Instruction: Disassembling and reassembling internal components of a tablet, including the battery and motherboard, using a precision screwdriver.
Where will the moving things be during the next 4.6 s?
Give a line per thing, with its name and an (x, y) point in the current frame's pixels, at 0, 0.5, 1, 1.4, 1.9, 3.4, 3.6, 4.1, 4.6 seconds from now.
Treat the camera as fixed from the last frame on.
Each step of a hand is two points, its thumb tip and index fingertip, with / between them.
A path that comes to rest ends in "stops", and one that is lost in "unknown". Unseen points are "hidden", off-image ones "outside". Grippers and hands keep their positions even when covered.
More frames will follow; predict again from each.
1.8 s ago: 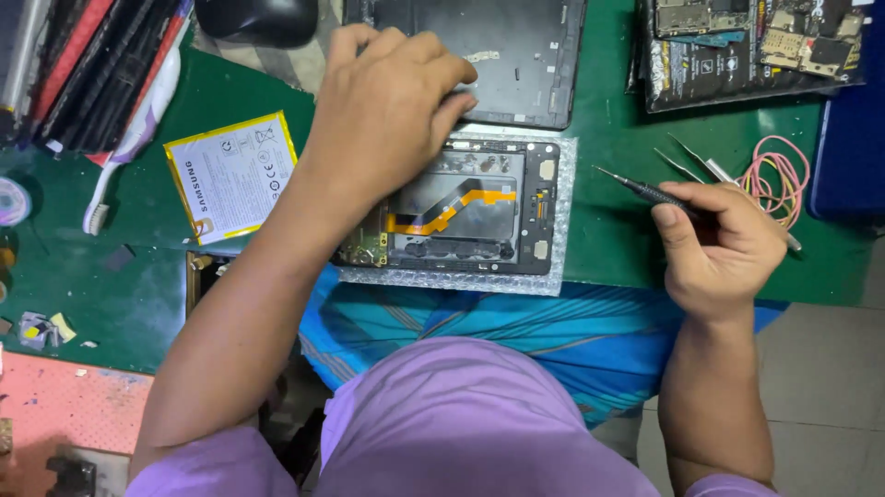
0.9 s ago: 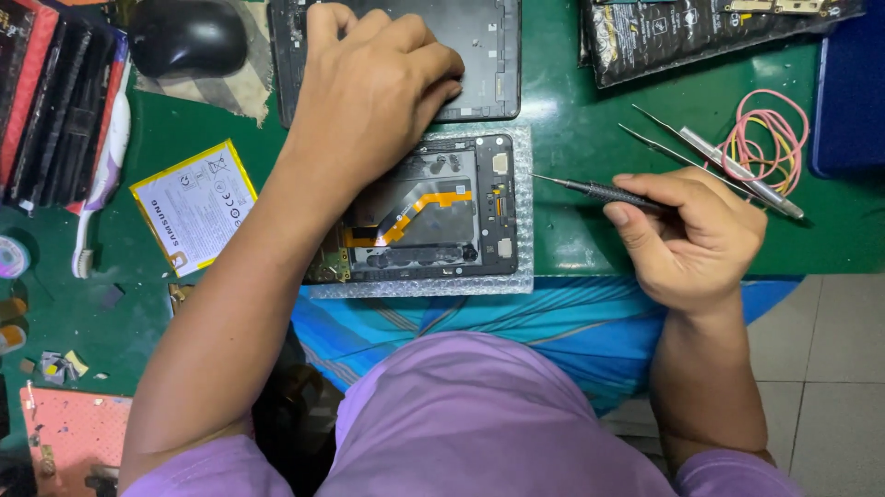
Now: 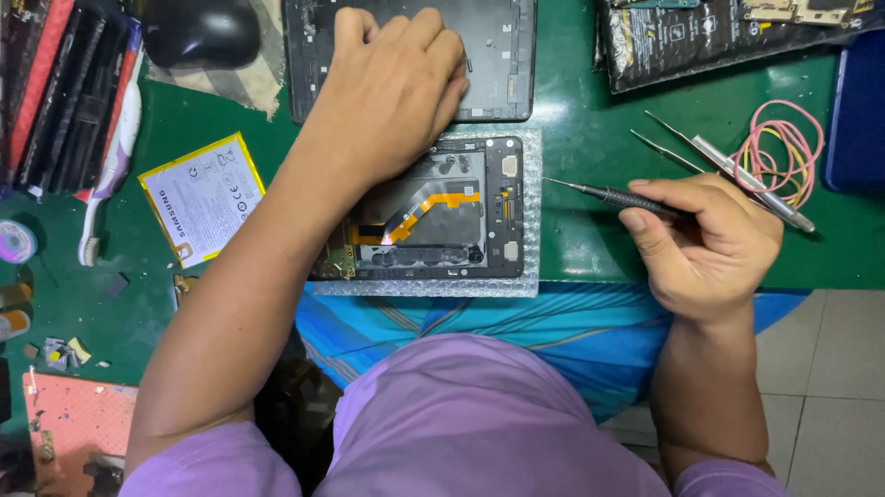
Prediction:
precision screwdriver with red cap: (625, 200) (633, 166) (633, 153) (628, 156) (632, 165) stops
opened tablet with motherboard and orange flex cable: (412, 208) (412, 208) (412, 208) (412, 208) (411, 206) (426, 241) (469, 210) (427, 230) (411, 218)
left hand: (462, 73)/(441, 73) (340, 200)/(332, 171) (339, 287)/(285, 231) (344, 286)/(285, 227) (340, 281)/(293, 231) (423, 200)/outside (455, 316)/(396, 94) (398, 321)/(432, 187) (388, 304)/(419, 167)
right hand: (628, 206)/(640, 188) (635, 172)/(647, 166) (621, 163)/(640, 156) (620, 174)/(632, 163) (492, 285)/(516, 242) (543, 257)/(538, 247) (561, 238)/(546, 199) (552, 257)/(565, 199) (525, 237)/(541, 189)

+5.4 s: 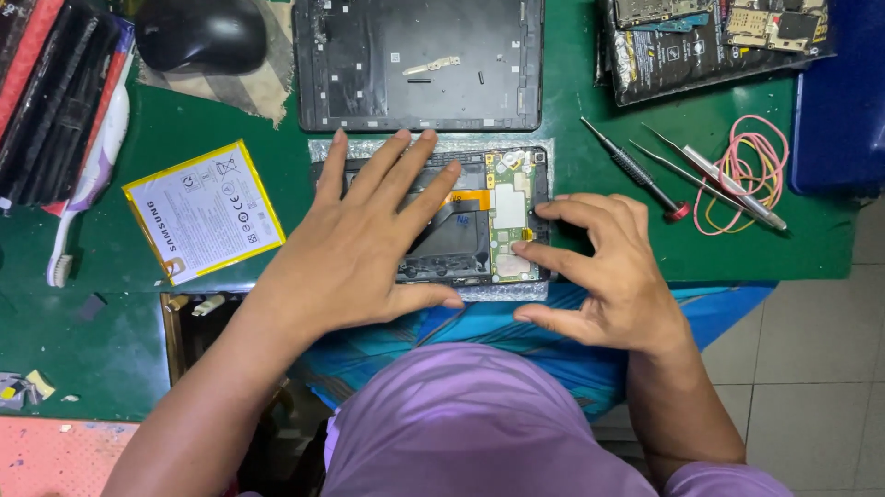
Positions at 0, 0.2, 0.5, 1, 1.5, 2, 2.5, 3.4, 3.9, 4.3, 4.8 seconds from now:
Samsung battery with yellow edges: (205, 211) (205, 211) (205, 211) (205, 211) (205, 211) (205, 211) (203, 213) (178, 285) (457, 382) (463, 457) (334, 382)
left hand: (466, 306)/(459, 164) (496, 263)/(482, 136) (498, 261)/(503, 149) (456, 313)/(446, 176) (396, 207)/(382, 124) (253, 236)/(219, 179) (250, 290)/(202, 145) (75, 308)/(182, 308) (331, 436)/(344, 334) outside/(468, 417) (310, 446)/(305, 361)
right hand: (512, 317)/(519, 251) (512, 313)/(521, 251) (510, 299)/(520, 255) (515, 289)/(525, 248) (530, 283)/(537, 247) (565, 270)/(566, 249) (560, 264)/(565, 249) (582, 259)/(578, 251) (504, 384)/(500, 363) (520, 414)/(499, 408) (526, 355)/(524, 306)

